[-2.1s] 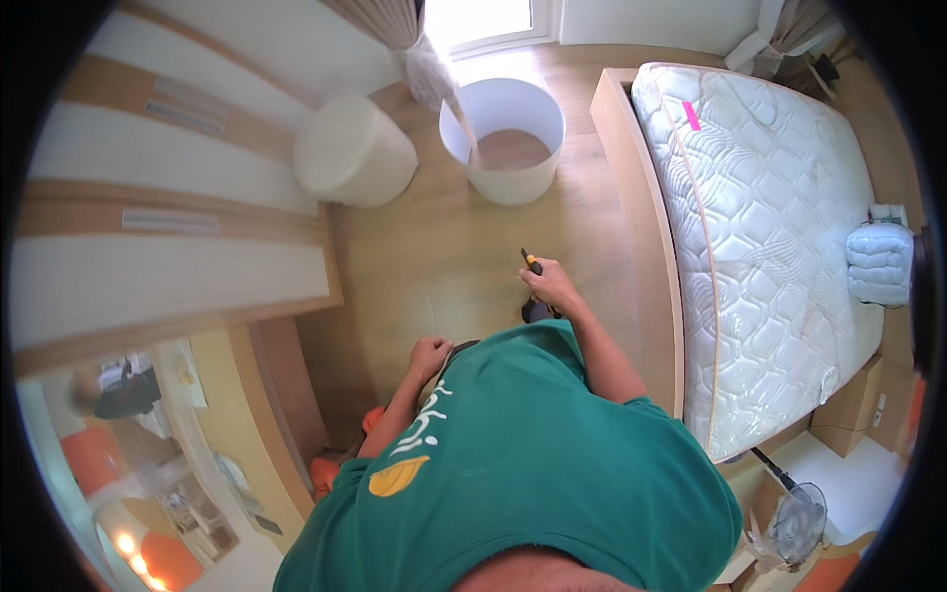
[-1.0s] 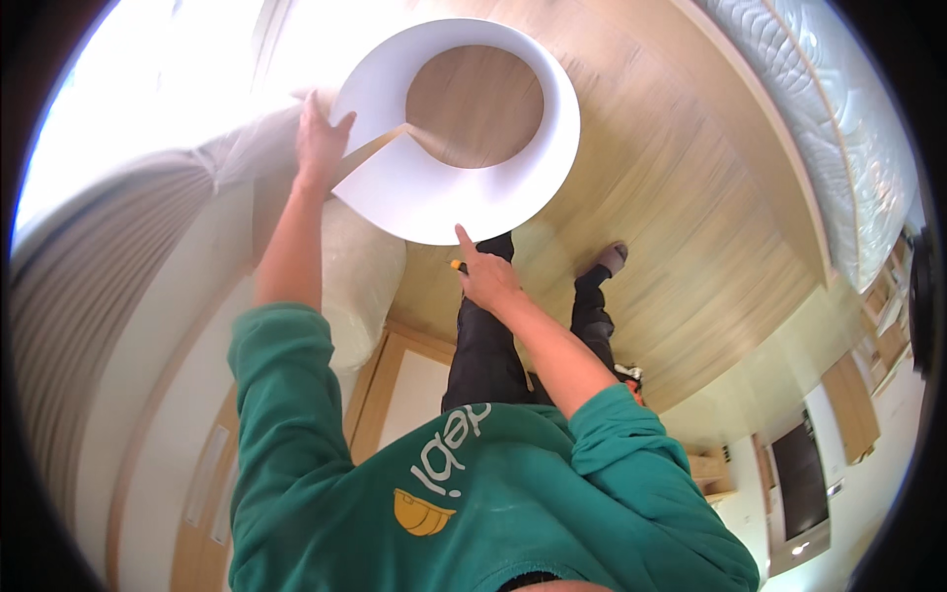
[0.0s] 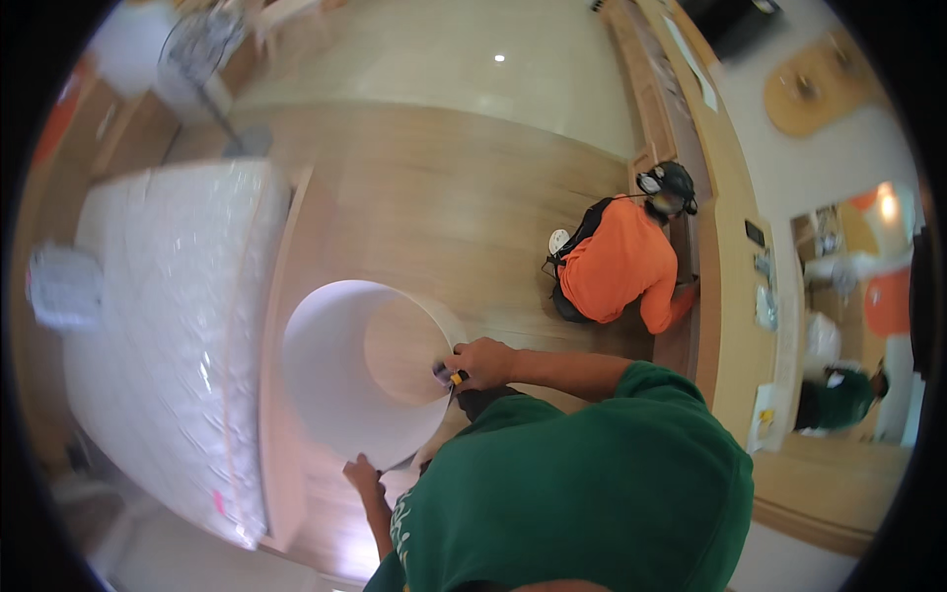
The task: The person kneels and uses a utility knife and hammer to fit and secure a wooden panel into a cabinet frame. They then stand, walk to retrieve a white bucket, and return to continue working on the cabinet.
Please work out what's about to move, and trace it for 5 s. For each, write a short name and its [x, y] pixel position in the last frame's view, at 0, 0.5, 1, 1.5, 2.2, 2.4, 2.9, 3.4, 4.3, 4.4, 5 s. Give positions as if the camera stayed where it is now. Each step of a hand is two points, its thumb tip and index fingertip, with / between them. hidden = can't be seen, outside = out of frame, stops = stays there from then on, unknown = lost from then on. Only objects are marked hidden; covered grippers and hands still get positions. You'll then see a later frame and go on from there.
rolled white laminate sheet: [373, 371] [426, 199] [484, 104] [513, 52] [514, 17] [502, 4] outside outside outside outside outside
black and yellow utility knife: [460, 377] [485, 195] [492, 135] [520, 59] [587, 26] [582, 40] [576, 32] outside outside outside outside
left hand: [368, 457]/[369, 457] [375, 273]/[377, 276] [436, 113]/[435, 129] [480, 56]/[479, 63] [477, 12]/[476, 17] outside outside outside outside outside outside
right hand: [465, 394]/[464, 371] [477, 206]/[490, 191] [480, 134]/[493, 132] [510, 53]/[517, 60] [575, 21]/[580, 26] [574, 36]/[579, 41] [568, 30]/[570, 32] outside outside outside outside

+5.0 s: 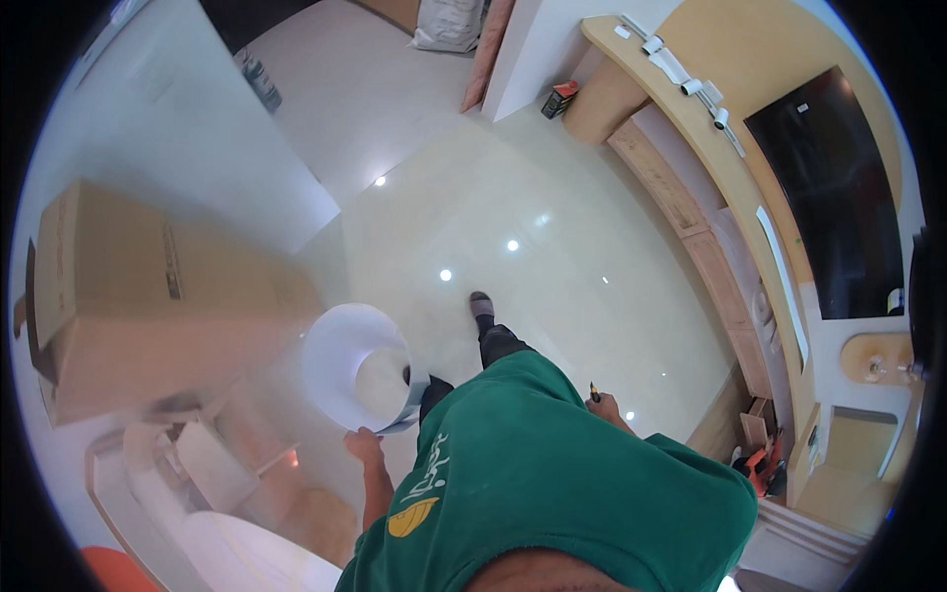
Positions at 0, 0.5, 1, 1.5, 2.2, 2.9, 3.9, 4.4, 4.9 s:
rolled white laminate sheet: [363, 369] [477, 221] [565, 131] [573, 101] [554, 96] [592, 116] hidden hidden hidden
black and yellow utility knife: [596, 397] [596, 338] [618, 342] [641, 322] [636, 291] [602, 352] [746, 383] [731, 477] [742, 524]
left hand: [364, 428]/[366, 426] [401, 273]/[399, 277] [504, 123]/[503, 125] [522, 92]/[520, 92] [512, 119]/[507, 120] [595, 201]/[590, 200] [686, 264]/[681, 263] [699, 340]/[695, 337] [701, 392]/[697, 387]
right hand: [589, 398]/[591, 401] [589, 331]/[587, 336] [615, 333]/[612, 339] [633, 316]/[629, 322] [633, 283]/[629, 290] [611, 349]/[602, 351] [750, 383]/[742, 393] [735, 478]/[726, 481] [745, 524]/[738, 527]

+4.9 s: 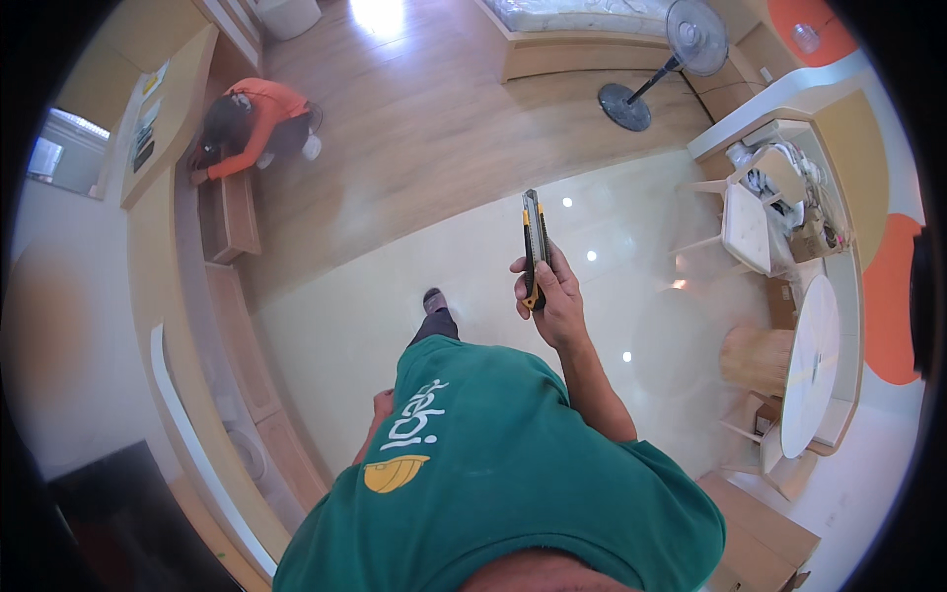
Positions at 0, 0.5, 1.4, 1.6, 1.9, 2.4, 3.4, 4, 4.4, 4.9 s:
black and yellow utility knife: [534, 252] [499, 156] [419, 57] [401, 36] [365, 43] [400, 35] [481, 24] [517, 87] [491, 136] [418, 138]
white rag: hidden hidden [635, 12] [635, 12] [635, 12] [635, 12] [634, 19] [523, 53] [488, 44] [407, 71]
left hand: [398, 388]/[396, 388] [359, 260]/[358, 260] [408, 49]/[422, 54] [410, 33]/[413, 39] [372, 40]/[371, 45] [370, 60]/[366, 62] [490, 28]/[490, 30] [522, 82]/[524, 87] [486, 131]/[491, 134] [414, 131]/[423, 132]
right hand: [544, 263]/[534, 236] [507, 161]/[508, 149] [420, 50]/[420, 54] [406, 28]/[408, 34] outside outside [621, 24]/[625, 24] [532, 33]/[525, 33] [485, 31]/[483, 32] [395, 55]/[394, 57]

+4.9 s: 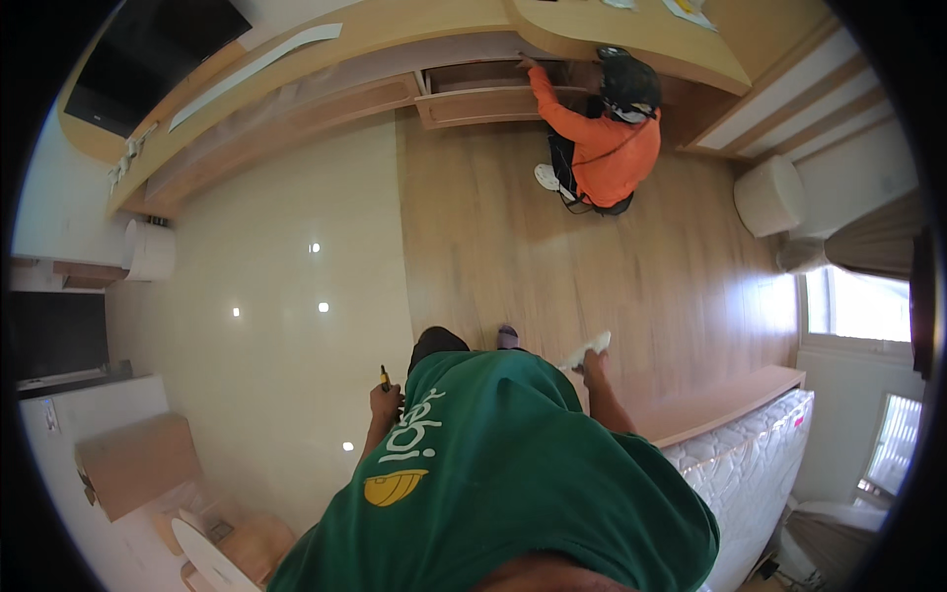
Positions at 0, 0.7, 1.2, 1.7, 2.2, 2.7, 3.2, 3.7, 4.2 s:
black and yellow utility knife: [388, 388] [308, 274] [353, 274] [324, 155] [384, 24] [445, 0] outside stops
white rag: [586, 352] [501, 137] [485, 73] stops
left hand: [399, 385]/[399, 393] [317, 262]/[319, 270] [360, 269]/[358, 281] [334, 147]/[333, 155] [388, 29]/[381, 27] [451, 6]/outside outside stops
right hand: [587, 351]/[593, 346] [491, 102]/[492, 104] [457, 176]/[462, 178] [480, 153]/[482, 161] [422, 99]/[422, 106] [455, 51]/[461, 60] [482, 41]/[494, 54] [461, 47]/[474, 54] [460, 45]/[472, 52]

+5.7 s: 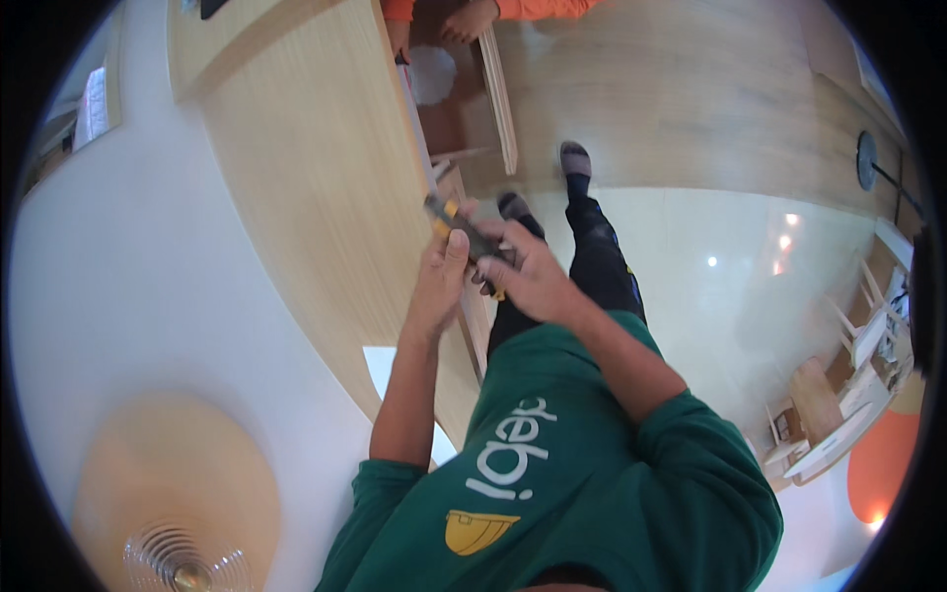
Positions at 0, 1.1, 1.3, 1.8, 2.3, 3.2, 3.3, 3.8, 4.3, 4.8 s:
black and yellow utility knife: [468, 240] [499, 179] [485, 179] [439, 133] [470, 139] [453, 108] [452, 101] [454, 99] [454, 84] [456, 107]
left hand: [454, 229]/[463, 208] [322, 76]/[284, 88] [320, 81]/[284, 92] [319, 69]/[284, 83] stops
right hand: [481, 270]/[476, 229] [523, 200]/[505, 178] [500, 193]/[488, 181] [453, 142]/[447, 145] [450, 139]/[461, 132] [408, 87]/[406, 81] [406, 85]/[403, 79] [417, 116]/[408, 110] [414, 96]/[407, 92] [418, 118]/[413, 114]

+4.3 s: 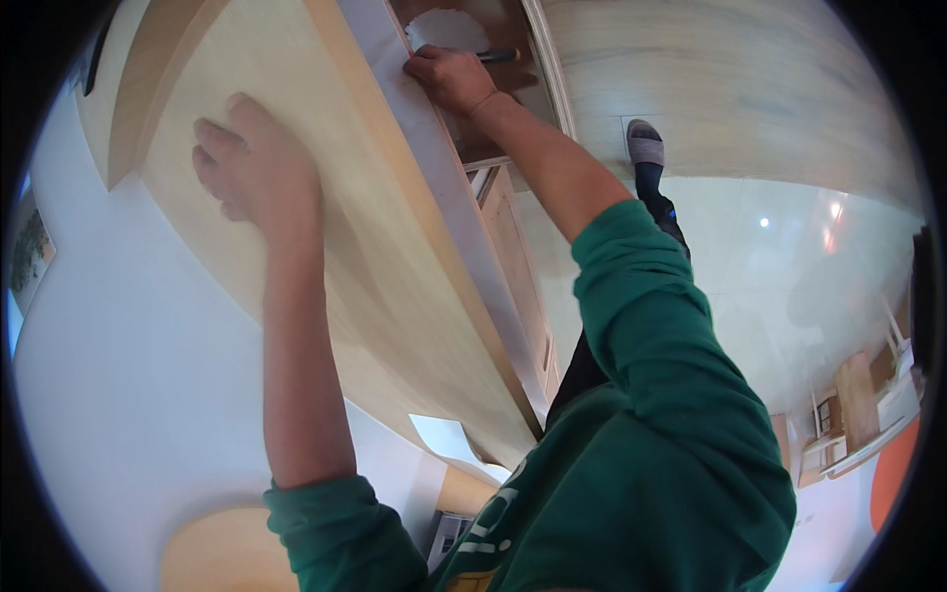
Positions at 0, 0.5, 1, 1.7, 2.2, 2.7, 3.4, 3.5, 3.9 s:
black and yellow utility knife: [482, 58] [491, 91] [478, 46] [477, 52] [478, 187] [478, 203] [555, 244] [564, 249] [622, 284]
left hand: [234, 106]/[205, 133] [237, 108]/[203, 135] [239, 104]/[206, 132] [239, 104]/[207, 131] [242, 110]/[205, 136] [245, 112]/[208, 138] [252, 121]/[212, 147] [250, 122]/[211, 145] [258, 120]/[214, 143]
right hand: [426, 81]/[415, 76] [437, 113]/[429, 107] [420, 84]/[415, 80] [423, 82]/[410, 74] [469, 176]/[471, 168] [405, 163]/[416, 147] [390, 110]/[403, 101] [388, 109]/[401, 101] [584, 208]/[582, 219]

